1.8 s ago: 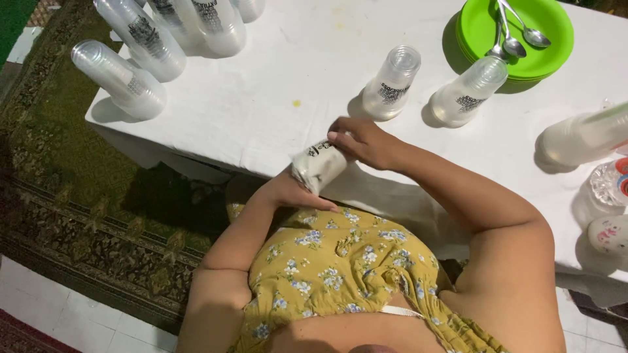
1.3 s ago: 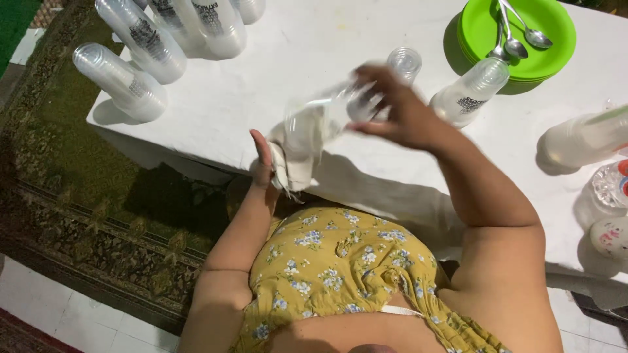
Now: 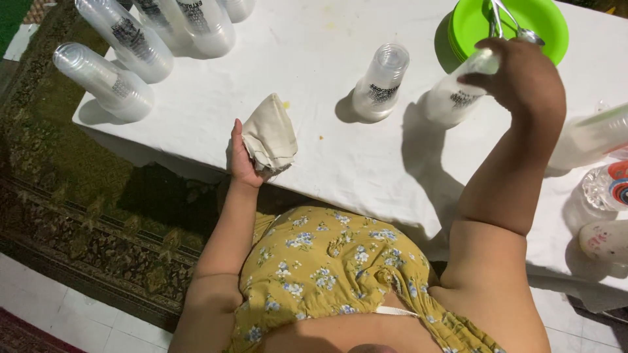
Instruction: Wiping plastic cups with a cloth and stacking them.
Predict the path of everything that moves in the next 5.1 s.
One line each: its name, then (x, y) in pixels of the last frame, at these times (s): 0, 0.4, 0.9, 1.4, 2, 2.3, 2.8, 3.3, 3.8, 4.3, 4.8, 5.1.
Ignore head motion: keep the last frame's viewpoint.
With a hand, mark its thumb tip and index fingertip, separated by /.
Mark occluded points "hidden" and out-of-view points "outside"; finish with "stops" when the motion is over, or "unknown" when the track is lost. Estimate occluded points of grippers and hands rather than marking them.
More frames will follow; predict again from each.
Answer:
off-white cloth: (270, 134) (278, 135) (321, 163) (324, 172) (306, 162) (297, 153) (272, 126) (270, 128) (267, 128) (270, 126) (306, 157) (291, 175)
clear printed plastic cup: (469, 82) (494, 58) (327, 153) (327, 163) (314, 144) (320, 127) (406, 31) (384, 70) hidden hidden hidden hidden
clear printed plastic cup: hidden (455, 98) (455, 98) (455, 98) (455, 98) (455, 98) (455, 98) (455, 98) (458, 55) (484, 51) (326, 141) (311, 155)
left hand: (236, 123)/(261, 119) (249, 126)/(268, 118) (348, 194)/(346, 172) (362, 208)/(334, 161) (289, 154)/(320, 148) (286, 130)/(306, 126) (250, 119)/(263, 114) (249, 119)/(261, 113) (244, 120)/(256, 112) (247, 120)/(257, 112) (317, 192)/(328, 145) (329, 202)/(332, 163)
right hand: (466, 86)/(482, 48) (492, 65)/(520, 21) (345, 125)/(329, 116) (331, 135)/(328, 129) (336, 156)/(325, 101) (343, 129)/(341, 83) (399, 36)/outside (393, 77)/(420, 11) (452, 71)/(480, 26) (464, 59)/(498, 14) (332, 126)/(328, 97) (326, 168)/(316, 120)

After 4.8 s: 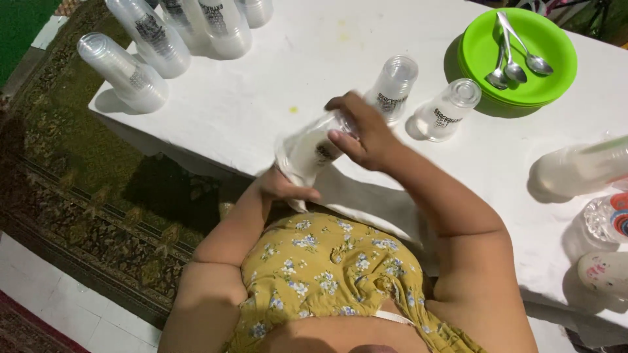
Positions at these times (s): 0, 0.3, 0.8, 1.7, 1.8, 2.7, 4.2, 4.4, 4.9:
off-white cloth: (302, 162) (287, 178) (293, 167) (268, 131) (258, 125) (264, 125) stops
clear printed plastic cup: (317, 145) (303, 158) (303, 152) (397, 50) (418, 28) (392, 89) hidden hidden hidden
clear printed plastic cup: (447, 110) (447, 110) (447, 110) (447, 110) (447, 110) (447, 110) (434, 101) (438, 100) (459, 89)
left hand: (310, 196)/(325, 153) (320, 207)/(328, 171) (285, 169)/(284, 173) (234, 108)/(258, 109) (234, 103)/(257, 101) (236, 105)/(258, 106) stops
right hand: (329, 134)/(328, 107) (320, 174)/(314, 127) (322, 164)/(314, 116) (388, 94)/(419, 36) (410, 65)/(453, 4) (383, 93)/(396, 43) (440, 119)/(457, 76) (441, 113)/(460, 77) (460, 86)/(497, 53)

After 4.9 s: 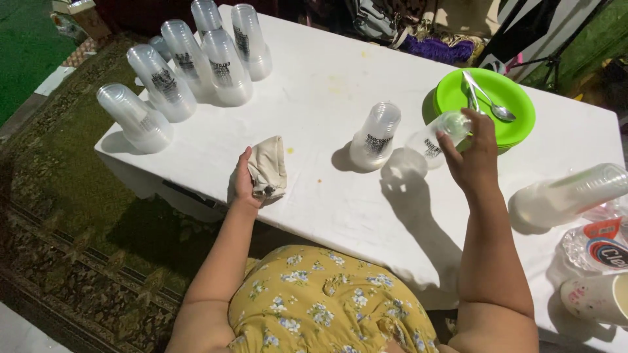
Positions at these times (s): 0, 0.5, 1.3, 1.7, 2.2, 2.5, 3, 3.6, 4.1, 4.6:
off-white cloth: (268, 168) (269, 169) (301, 209) (306, 209) (294, 207) (291, 207) (287, 194) (286, 191) (294, 192) (296, 194)
clear printed plastic cup: (440, 137) (439, 135) (307, 195) (313, 202) (308, 198) (307, 192) (305, 178) (314, 165) (318, 165) (306, 182)
left hand: (244, 151)/(261, 151) (247, 151)/(264, 151) (316, 241)/(323, 183) (341, 248)/(316, 202) (305, 222)/(316, 179) (305, 210)/(313, 187) (308, 191)/(305, 176) (301, 177)/(300, 167) (291, 167)/(298, 174) (306, 177)/(311, 173)
right hand: (440, 134)/(467, 108) (437, 132)/(461, 113) (319, 180)/(313, 154) (316, 182)/(316, 169) (316, 188)/(317, 170) (316, 194)/(315, 153) (313, 184)/(318, 143) (322, 185)/(320, 139) (326, 179)/(326, 129) (317, 190)/(317, 146)

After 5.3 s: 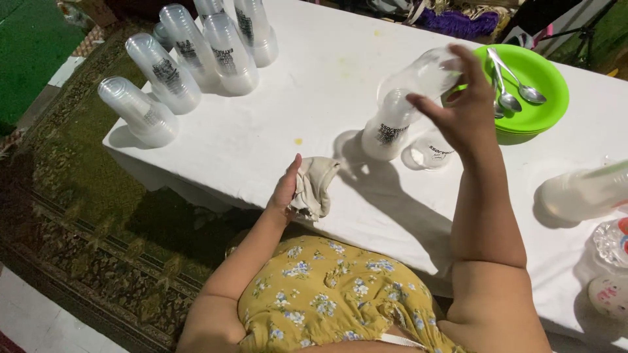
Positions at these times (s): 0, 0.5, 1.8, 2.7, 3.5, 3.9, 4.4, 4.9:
off-white cloth: (315, 186) (317, 188) (309, 194) (314, 197) (299, 193) (299, 179) (298, 180) (317, 192)
clear printed plastic cup: (420, 82) (399, 114) hidden hidden hidden hidden hidden hidden
clear printed plastic cup: (432, 150) (432, 150) (324, 179) (320, 189) (313, 179) (416, 91) (358, 117) hidden
stack of printed plastic cups: (389, 126) (389, 126) (389, 126) (389, 126) (389, 126) (389, 126) (355, 126) (312, 125)
left hand: (298, 157)/(325, 165) (300, 159)/(328, 168) (315, 213)/(329, 171) (332, 242)/(336, 182) (276, 191)/(304, 213) (308, 181)/(302, 182) (309, 180)/(305, 165) (327, 201)/(316, 184)
right hand: (410, 103)/(448, 50) (392, 130)/(411, 82) (351, 191)/(343, 147) (332, 191)/(326, 151) (328, 182)/(330, 143) (405, 106)/(439, 59) (347, 129)/(369, 82) (330, 166)/(338, 138)

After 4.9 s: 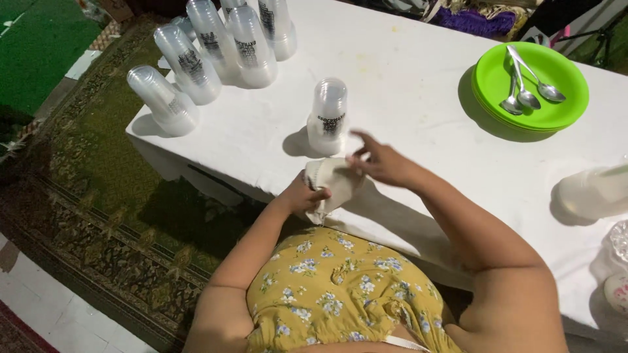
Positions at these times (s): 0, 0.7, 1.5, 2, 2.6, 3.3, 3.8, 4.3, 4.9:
off-white cloth: (332, 183) (408, 167) (411, 169) (419, 164) (419, 164) (419, 164) (429, 160) (346, 138) (318, 173)
stack of printed plastic cups: (328, 118) (305, 95) (225, 77) (230, 74) stops
stack of plain plastic cups: (593, 192) (593, 192) (593, 192) (609, 188) (466, 100) (394, 83) stops
plain clear plastic cup: hidden hidden hidden hidden hidden (432, 37) (438, 67) (417, 84) (322, 162)
left hand: (340, 194)/(328, 177) (325, 126)/(292, 98) (260, 100)/(199, 86) (294, 144)/(264, 118) (313, 163)/(289, 131) (315, 162)/(303, 135) (405, 183)/(413, 163) (313, 135)/(333, 115) (333, 194)/(329, 138)
right hand: (345, 159)/(352, 132) (422, 160)/(433, 149) (427, 161)/(441, 149) (627, 137)/outside (463, 101)/(488, 53) (422, 48)/outside (439, 78)/(474, 12) (421, 103)/(445, 31) (324, 154)/(315, 113)

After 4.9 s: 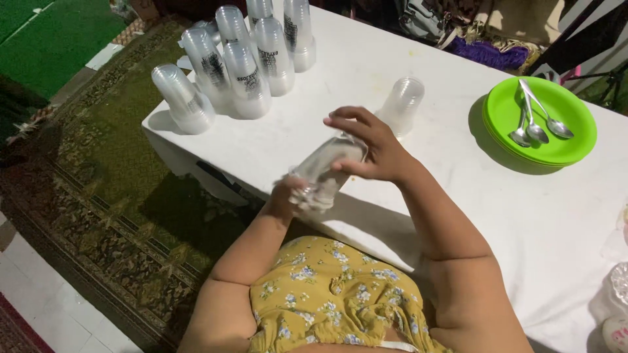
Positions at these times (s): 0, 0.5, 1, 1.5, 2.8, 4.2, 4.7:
off-white cloth: (322, 178) (328, 173) (318, 156) (302, 163) (323, 183) (312, 186) (301, 164)
plain clear plastic cup: (327, 169) (333, 162) (331, 127) (345, 111) stops
plain clear plastic cup: hidden hidden hidden hidden (325, 172) (320, 173) (328, 139)
left hand: (334, 201)/(336, 146) (338, 195)/(344, 142) (290, 144)/(317, 137) (284, 157)/(295, 148) (351, 211)/(335, 150) (338, 221)/(332, 156) (286, 171)/(302, 144)
right hand: (330, 162)/(325, 121) (334, 147)/(337, 122) (340, 120)/(346, 84) (347, 116)/(356, 83) (324, 150)/(316, 128) (326, 154)/(329, 142) (343, 137)/(347, 95)

